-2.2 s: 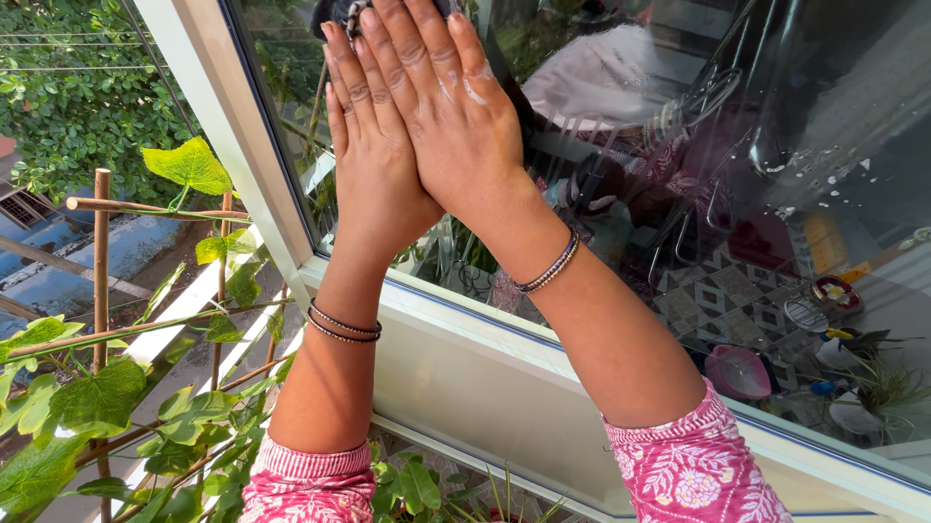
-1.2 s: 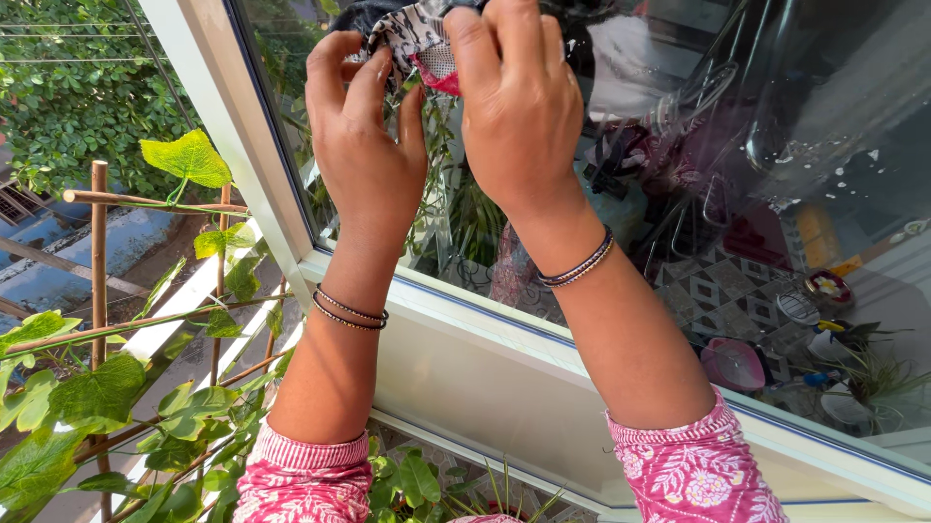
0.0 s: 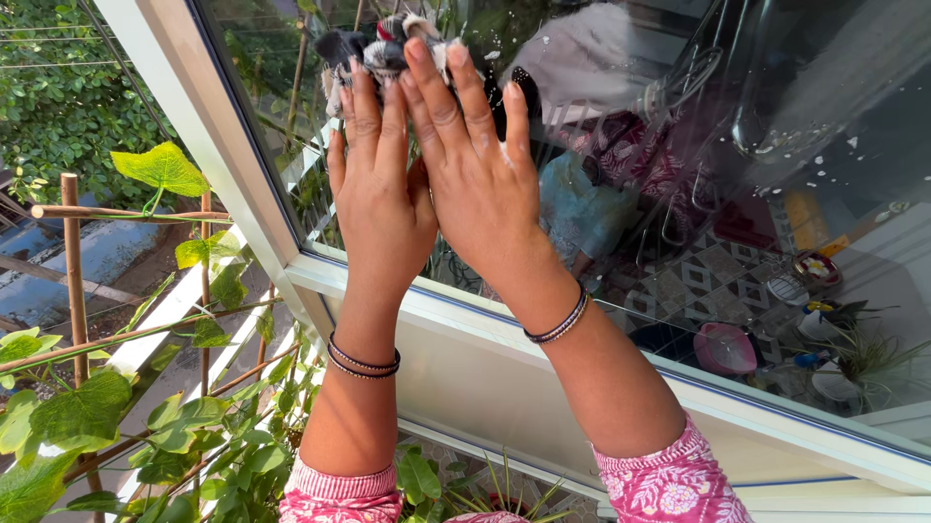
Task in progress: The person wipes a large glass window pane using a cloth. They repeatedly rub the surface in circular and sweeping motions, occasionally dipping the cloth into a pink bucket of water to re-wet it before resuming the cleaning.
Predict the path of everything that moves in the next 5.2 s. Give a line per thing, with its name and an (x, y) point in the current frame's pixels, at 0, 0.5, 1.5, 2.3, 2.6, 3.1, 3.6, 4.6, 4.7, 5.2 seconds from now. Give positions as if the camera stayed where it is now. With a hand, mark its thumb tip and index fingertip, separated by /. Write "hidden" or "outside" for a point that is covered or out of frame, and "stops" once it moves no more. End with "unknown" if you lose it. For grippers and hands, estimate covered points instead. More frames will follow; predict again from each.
black and white patterned cloth: (386, 54) (394, 56) (469, 70) (551, 68) (593, 101) (640, 151) (674, 144) (744, 132) (725, 146) (759, 147)
left hand: (415, 157)/(402, 82) (422, 158)/(405, 81) (481, 159)/(472, 79) (533, 182)/(544, 111) (577, 190)/(590, 124) (626, 227)/(644, 163) (659, 226)/(678, 159) (708, 219)/(733, 149) (696, 231)/(720, 162) (728, 235)/(764, 167)
right hand: (442, 144)/(421, 74) (446, 150)/(427, 82) (508, 126)/(505, 95) (557, 170)/(583, 104) (586, 195)/(614, 132) (627, 229)/(669, 168) (658, 229)/(695, 162) (702, 217)/(784, 154) (686, 229)/(763, 167) (718, 224)/(803, 168)

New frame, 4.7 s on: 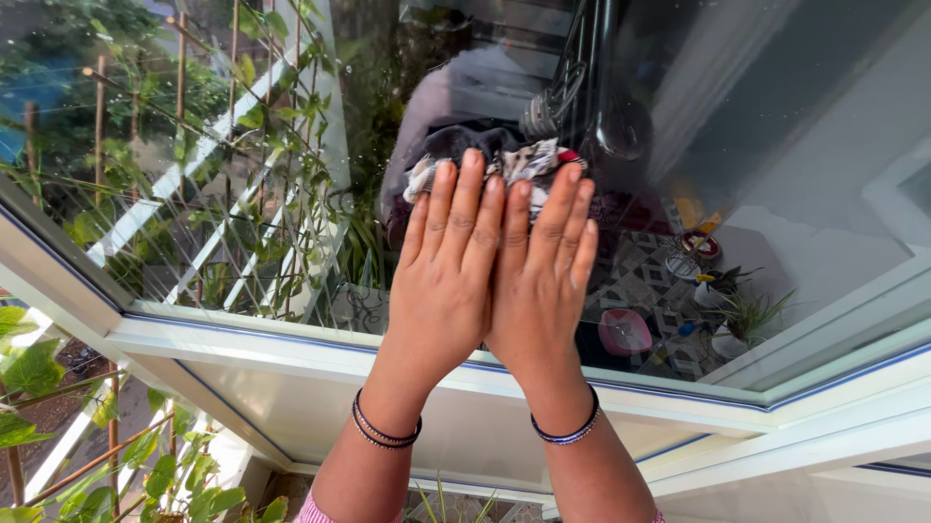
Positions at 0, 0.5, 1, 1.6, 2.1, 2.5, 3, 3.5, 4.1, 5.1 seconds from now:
black and white patterned cloth: (495, 157) (527, 154) (511, 166) (540, 156) (552, 167) (588, 167) (627, 162) (621, 150) (623, 151) (647, 131)
left hand: (487, 243)/(490, 174) (518, 243)/(529, 175) (502, 251)/(507, 188) (538, 258)/(555, 190) (551, 265)/(574, 197) (570, 266)/(594, 198) (603, 265)/(640, 201) (602, 256)/(635, 190) (599, 251)/(626, 183) (626, 234)/(654, 161)
right hand: (487, 240)/(528, 175) (516, 231)/(565, 172) (506, 251)/(515, 192) (520, 248)/(554, 184) (530, 251)/(570, 188) (544, 251)/(600, 190) (572, 247)/(645, 186) (577, 241)/(643, 181) (584, 242)/(636, 181) (601, 237)/(670, 169)

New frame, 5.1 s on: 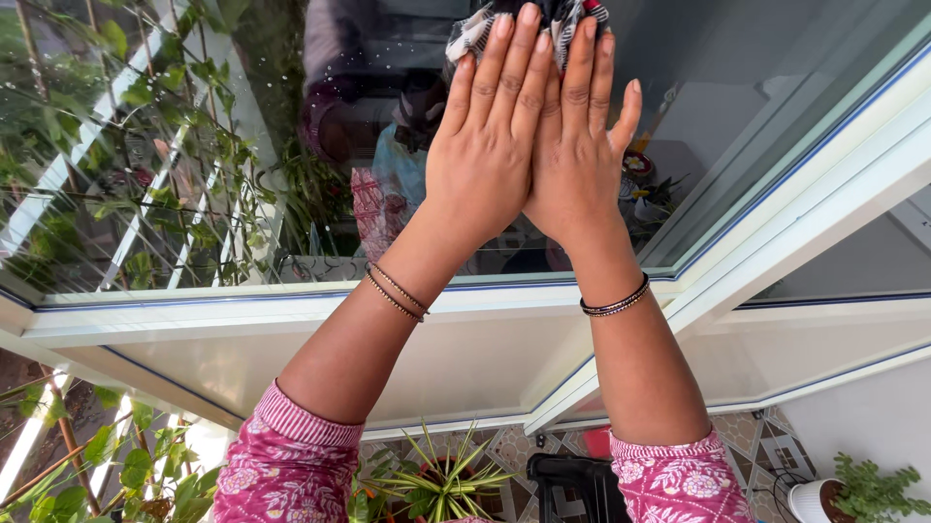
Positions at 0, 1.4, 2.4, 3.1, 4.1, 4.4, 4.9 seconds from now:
black and white patterned cloth: (527, 15) (531, 30) (555, 40) (579, 6) (598, 30) outside (639, 3)
left hand: (526, 120)/(536, 41) (536, 122)/(540, 49) (556, 136)/(566, 61) (579, 115)/(594, 36) (595, 124)/(612, 46) (609, 107)/(632, 28) (619, 112)/(649, 33)
right hand: (510, 135)/(554, 52) (516, 133)/(551, 58) (530, 148)/(579, 63) (550, 128)/(606, 38) (562, 134)/(634, 56) (578, 118)/(661, 36) (583, 123)/(672, 35)

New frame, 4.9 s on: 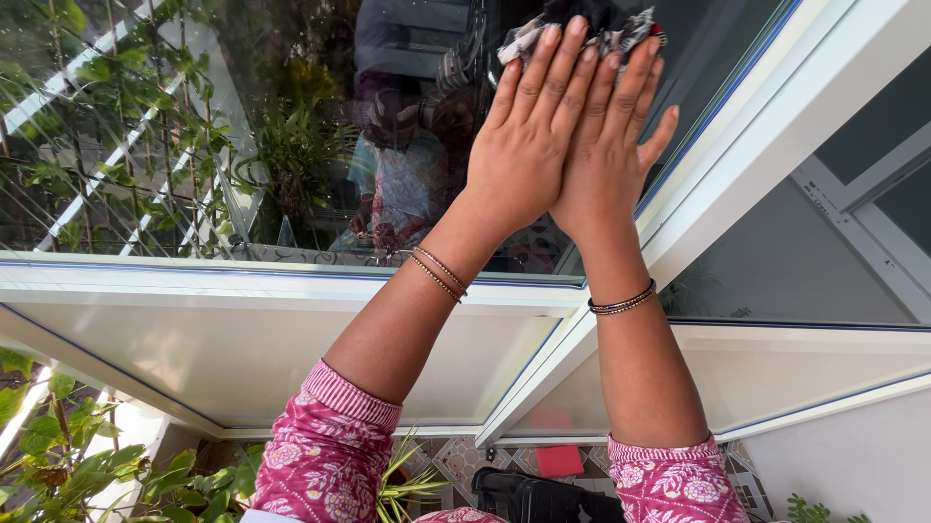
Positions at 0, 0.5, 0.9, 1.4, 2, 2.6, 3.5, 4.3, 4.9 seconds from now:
black and white patterned cloth: (579, 26) (606, 27) (620, 50) (665, 46) (663, 75) (578, 63) (576, 53) (523, 72) (488, 61)
left hand: (560, 124)/(585, 52) (584, 133)/(615, 59) (603, 138)/(636, 67) (639, 139)/(683, 72) (628, 162)/(670, 101) (563, 151)/(587, 79) (556, 144)/(581, 75) (511, 154)/(528, 87) (486, 148)/(490, 79)
right hand: (533, 136)/(610, 59) (545, 141)/(631, 62) (554, 144)/(649, 71) (578, 135)/(683, 73) (569, 158)/(680, 100) (538, 156)/(607, 80) (525, 142)/(599, 73) (492, 152)/(548, 83) (486, 144)/(510, 76)

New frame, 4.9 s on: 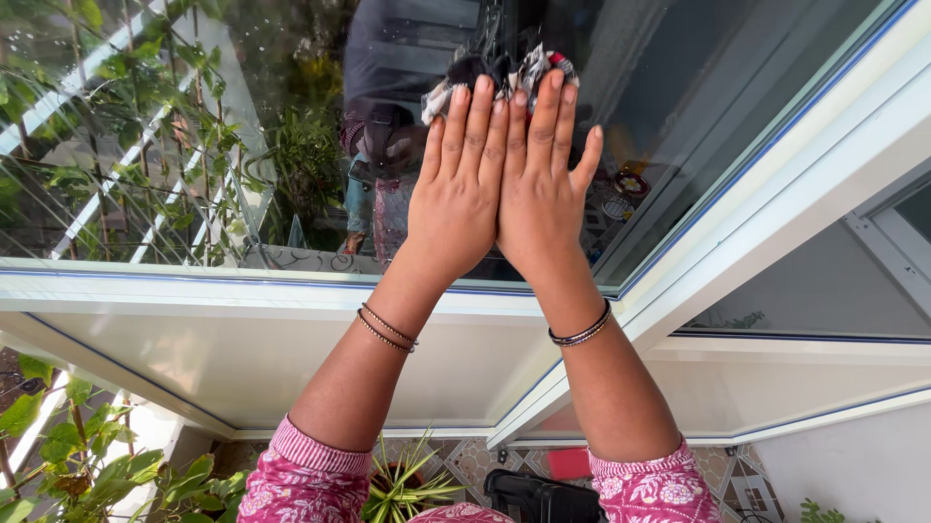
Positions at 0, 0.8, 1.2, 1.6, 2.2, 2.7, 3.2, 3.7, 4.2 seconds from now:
black and white patterned cloth: (502, 76) (544, 43) (498, 64) (482, 25) (467, 21) (452, 29) (432, 50) (383, 53) (361, 51)
left hand: (498, 166)/(504, 95) (525, 149)/(543, 74) (487, 153)/(490, 84) (475, 133)/(465, 52) (475, 146)/(449, 52) (463, 136)/(440, 54) (452, 148)/(426, 68) (417, 150)/(380, 71) (395, 149)/(354, 68)
right hand: (499, 159)/(525, 90) (514, 144)/(570, 72) (481, 143)/(520, 89) (471, 123)/(497, 51) (453, 126)/(479, 49) (448, 122)/(465, 50) (428, 133)/(449, 67) (402, 138)/(406, 68) (384, 138)/(382, 69)

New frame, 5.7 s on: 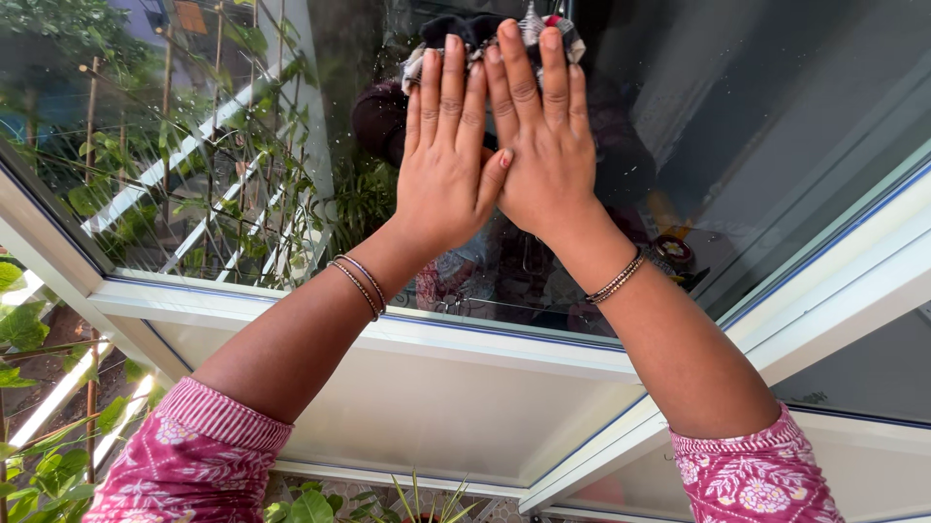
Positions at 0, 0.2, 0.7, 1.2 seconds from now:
black and white patterned cloth: (490, 36) (385, 8) outside outside
left hand: (506, 142)/(472, 58) (503, 74)/outside (526, 77)/outside (584, 43)/outside
right hand: (487, 115)/(494, 39) (473, 75)/outside (497, 65)/outside (548, 27)/outside

